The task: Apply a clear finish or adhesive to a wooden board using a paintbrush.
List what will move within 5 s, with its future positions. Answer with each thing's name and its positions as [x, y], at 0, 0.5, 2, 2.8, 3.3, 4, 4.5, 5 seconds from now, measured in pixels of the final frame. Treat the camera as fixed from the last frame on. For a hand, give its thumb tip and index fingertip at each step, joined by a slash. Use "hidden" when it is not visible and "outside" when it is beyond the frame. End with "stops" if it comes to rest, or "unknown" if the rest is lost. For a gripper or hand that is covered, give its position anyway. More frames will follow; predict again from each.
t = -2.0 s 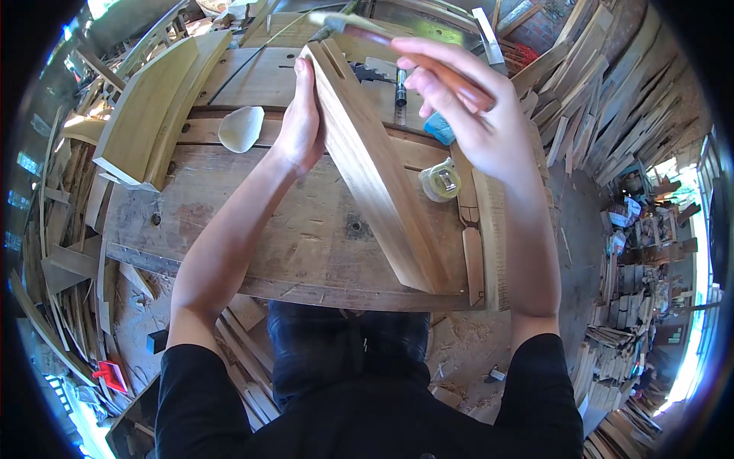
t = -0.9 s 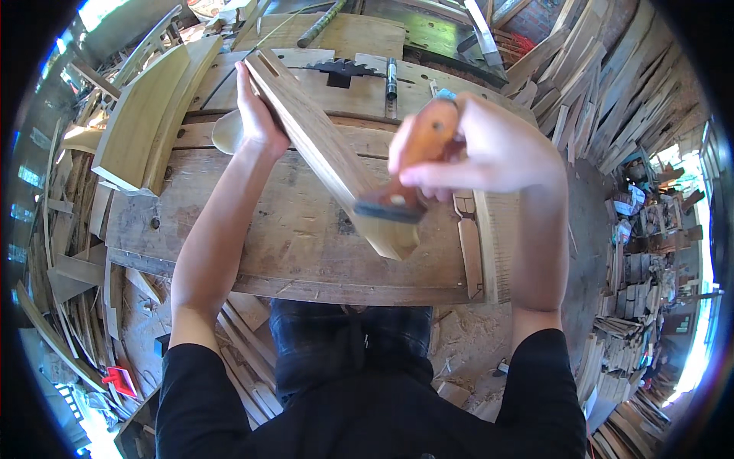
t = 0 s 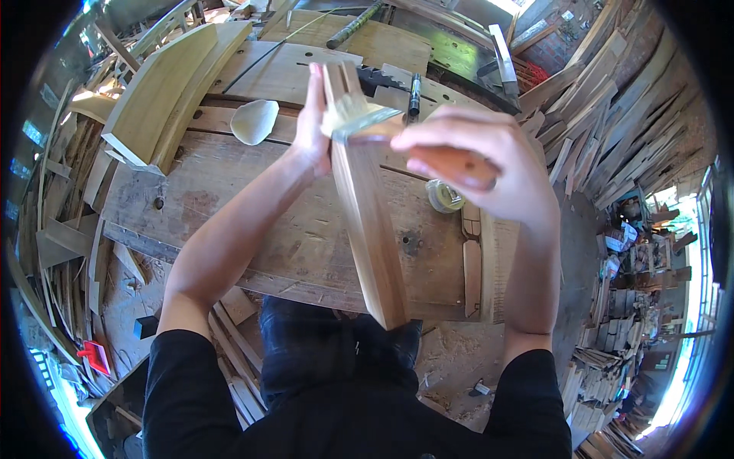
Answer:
slotted wooden board: [364, 201] [346, 153] [363, 155] [366, 171] [373, 167] stops
wooden-handled paintbrush: [396, 138] [453, 203] [429, 185] [426, 155] [417, 123] [426, 83] [395, 93] [399, 86]
left hand: [306, 67]/[361, 83] [263, 61]/[304, 60] [271, 72]/[323, 76] [276, 72]/[322, 75] [280, 69]/[327, 76] [280, 71]/[330, 76] [287, 71]/[341, 81] [290, 68]/[340, 76]
right hand: [417, 158]/[399, 134] [459, 217]/[457, 211] [446, 157]/[453, 166] [428, 145]/[436, 151] [429, 114]/[434, 116] [430, 98]/[425, 96] [414, 111]/[409, 92] [401, 116]/[409, 97]

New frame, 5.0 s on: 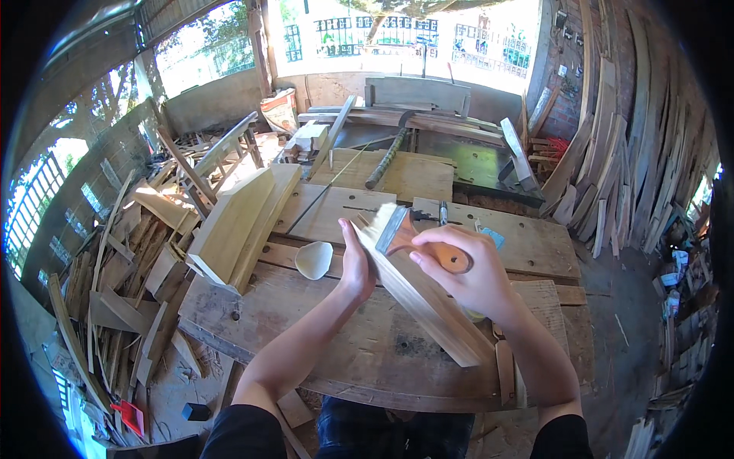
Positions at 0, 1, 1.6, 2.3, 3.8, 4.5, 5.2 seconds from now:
slotted wooden board: [417, 291] [423, 297] [424, 297] [428, 294] [397, 278] [396, 285] [406, 289]
wooden-handled paintbrush: [413, 239] [413, 230] [425, 226] [444, 251] [478, 358] [513, 283] [466, 262]
left hand: [339, 220]/[380, 219] [342, 223]/[382, 214] [347, 220]/[389, 215] [349, 219]/[386, 215] [325, 215]/[371, 218] [321, 214]/[360, 210] [324, 210]/[364, 213]
right hand: [418, 261]/[421, 245] [436, 229]/[429, 221] [443, 234]/[437, 224] [451, 255]/[453, 254] [468, 421]/[453, 418] [489, 290]/[465, 296] [461, 241]/[472, 260]

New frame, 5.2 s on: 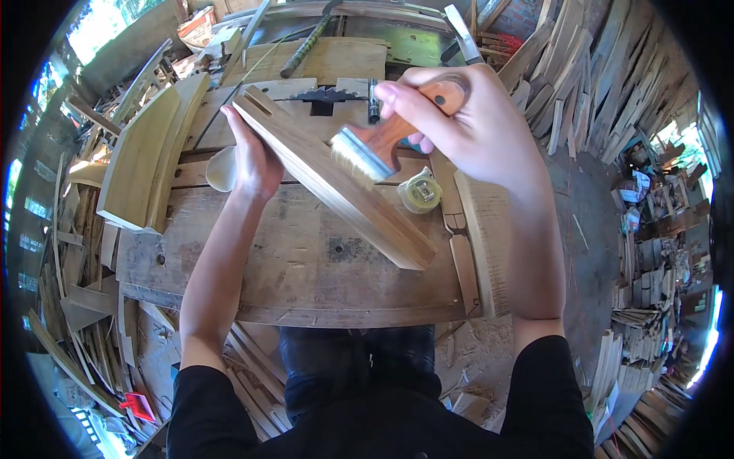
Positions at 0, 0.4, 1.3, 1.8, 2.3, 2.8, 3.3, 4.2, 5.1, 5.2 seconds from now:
slotted wooden board: [333, 181] [320, 181] [312, 182] [314, 176] [335, 196] [335, 232] stops
wooden-handled paintbrush: [392, 133] [405, 179] [419, 183] [383, 197] [347, 132] [331, 146] [334, 135] [322, 183] [333, 192] [341, 206]
left hand: [220, 109]/[271, 101] [210, 118]/[259, 107] [201, 119]/[244, 106] [200, 119]/[249, 104] [227, 111]/[286, 104] [269, 115]/[322, 135] [273, 110]/[337, 122] [265, 113]/[324, 123] [267, 113]/[318, 135] [268, 111]/[316, 142]
right hand: [379, 101]/[403, 130] [385, 139]/[405, 157] [399, 145]/[420, 171] [375, 157]/[379, 169] [358, 108]/[355, 116] [357, 130]/[338, 133] [352, 163]/[334, 144] [350, 212]/[327, 195] [366, 220]/[344, 201] [369, 234]/[344, 221]

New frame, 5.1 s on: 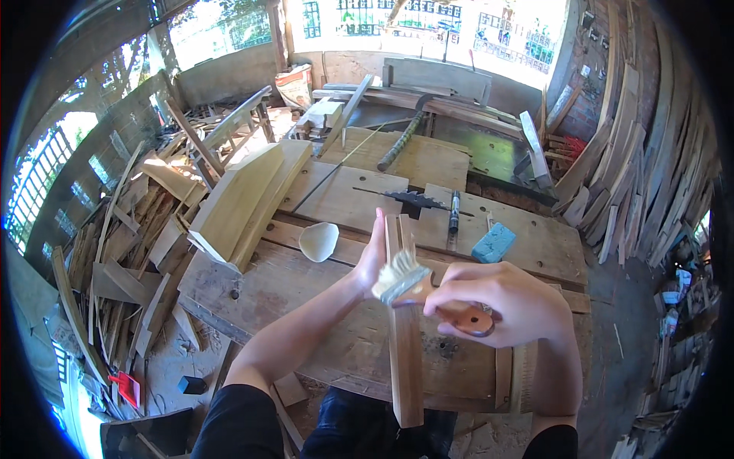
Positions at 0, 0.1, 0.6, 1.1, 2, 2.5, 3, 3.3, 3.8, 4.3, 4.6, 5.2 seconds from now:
slotted wooden board: [404, 321] [406, 322] [401, 318] [401, 317] [402, 315] [400, 308] [393, 310] [395, 285] [407, 294] [417, 287] [422, 286] [432, 287]
wooden-handled paintbrush: [429, 297] [434, 309] [429, 248] [434, 320] [436, 265] [428, 314] [425, 270] [461, 340] [455, 278] [448, 242] [456, 242] [449, 196]
left hand: [372, 207]/[411, 239] [374, 206]/[407, 243] [370, 208]/[419, 226] [372, 208]/[404, 245] [363, 202]/[406, 226] [366, 201]/[400, 235] [349, 201]/[389, 222] [332, 195]/[371, 211] [342, 193]/[372, 198] [371, 199]/[380, 199] [383, 207]/[382, 211] [366, 205]/[402, 198]
right hand: [447, 322]/[436, 305] [448, 333]/[434, 320] [454, 282]/[434, 263] [437, 319]/[446, 323] [442, 264]/[436, 258] [433, 327]/[425, 314] [447, 296]/[433, 281] [478, 361]/[457, 350] [460, 287]/[455, 282] [463, 225]/[459, 229] [476, 217]/[468, 224] [476, 196]/[468, 190]

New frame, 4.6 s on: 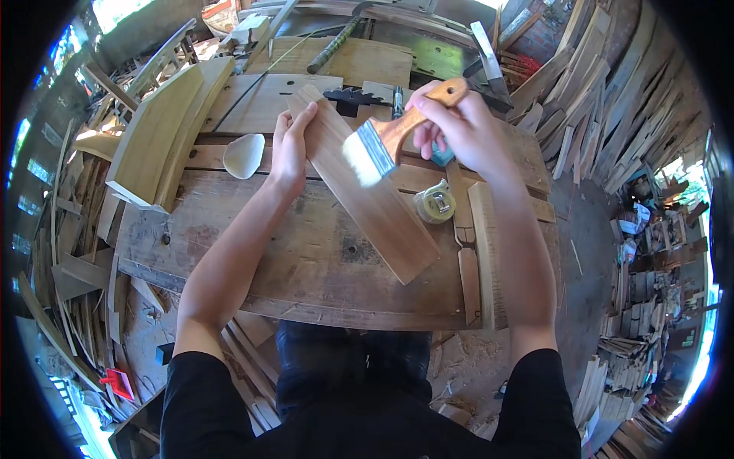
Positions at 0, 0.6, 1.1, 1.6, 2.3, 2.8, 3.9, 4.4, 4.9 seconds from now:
slotted wooden board: [365, 189] [376, 188] [376, 194] [375, 200] [376, 203] [373, 206] [378, 198] [372, 200] [368, 202]
wooden-handled paintbrush: [399, 130] [387, 75] [389, 116] [365, 126] [376, 178] [380, 175] [420, 191] [418, 192] [397, 197]
left hand: [310, 104]/[311, 110] [286, 100]/[332, 91] [305, 107]/[335, 111] [295, 105]/[338, 114] [304, 102]/[341, 114] [299, 98]/[343, 114] [321, 104]/[343, 117] [318, 106]/[341, 117] [335, 112]/[336, 123]
right hand: [422, 99]/[413, 109] [421, 74]/[410, 70] [426, 107]/[413, 102] [365, 141]/[369, 123] [397, 197]/[390, 176] [394, 194]/[388, 175] [429, 198]/[430, 194] [426, 193]/[438, 197] [426, 164]/[412, 183]

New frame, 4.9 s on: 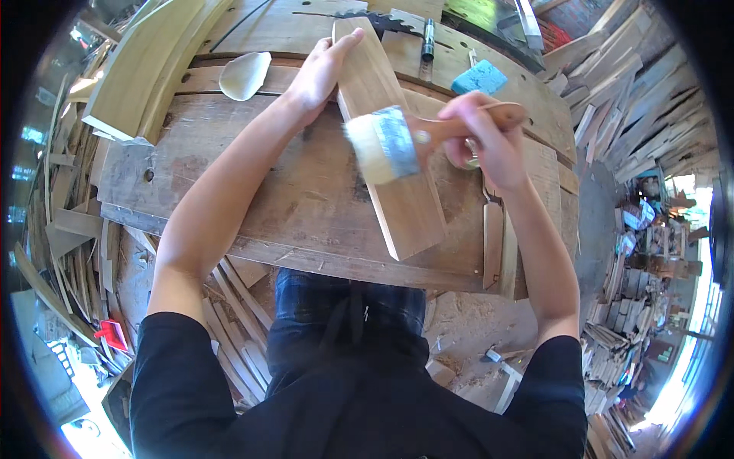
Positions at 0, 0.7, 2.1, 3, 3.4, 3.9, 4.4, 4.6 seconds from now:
wooden-handled paintbrush: [429, 133] [467, 114] [463, 111] [413, 139] [436, 93] [467, 115] [471, 96] [422, 144]
left hand: [361, 32]/[358, 47] [356, 35]/[357, 47] [360, 37]/[356, 48] [355, 44]/[354, 49] [354, 43]/[354, 48] [356, 42]/[355, 48] [356, 40]/[354, 47] [354, 45]/[353, 50]
right hand: [469, 100]/[449, 119] [489, 89]/[477, 99] [490, 84]/[482, 95] [446, 111]/[443, 116] [476, 98]/[469, 95] [507, 97]/[487, 107] [513, 85]/[487, 100] [469, 99]/[452, 123]

